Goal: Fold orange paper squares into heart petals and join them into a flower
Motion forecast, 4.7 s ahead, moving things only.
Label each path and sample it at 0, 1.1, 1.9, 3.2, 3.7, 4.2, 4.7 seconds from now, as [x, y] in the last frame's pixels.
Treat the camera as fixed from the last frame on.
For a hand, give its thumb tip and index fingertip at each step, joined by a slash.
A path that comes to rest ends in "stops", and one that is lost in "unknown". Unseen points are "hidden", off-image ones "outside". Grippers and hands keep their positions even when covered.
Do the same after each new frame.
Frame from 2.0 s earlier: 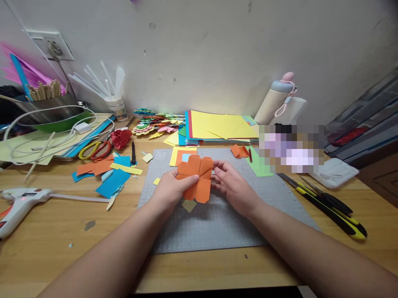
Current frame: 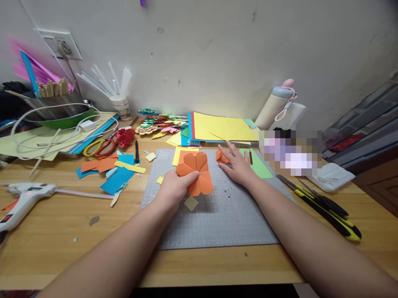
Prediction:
orange paper flower: [196, 172] [202, 175] [196, 172] [195, 173] [199, 175] [202, 178] [203, 180]
folded orange paper heart petal: [222, 156] [221, 174] [216, 175] [218, 173] [219, 176] [222, 181] [222, 185]
left hand: [202, 172]/[198, 170] [205, 173]/[207, 172] [200, 170]/[200, 168] [200, 173]/[197, 170] [205, 176]/[202, 173] [205, 179]/[205, 175] [206, 181]/[205, 179]
right hand: [220, 163]/[219, 148] [218, 166]/[208, 166] [217, 169]/[207, 171] [219, 169]/[212, 167] [218, 169]/[213, 173] [220, 171]/[223, 177] [220, 174]/[225, 180]

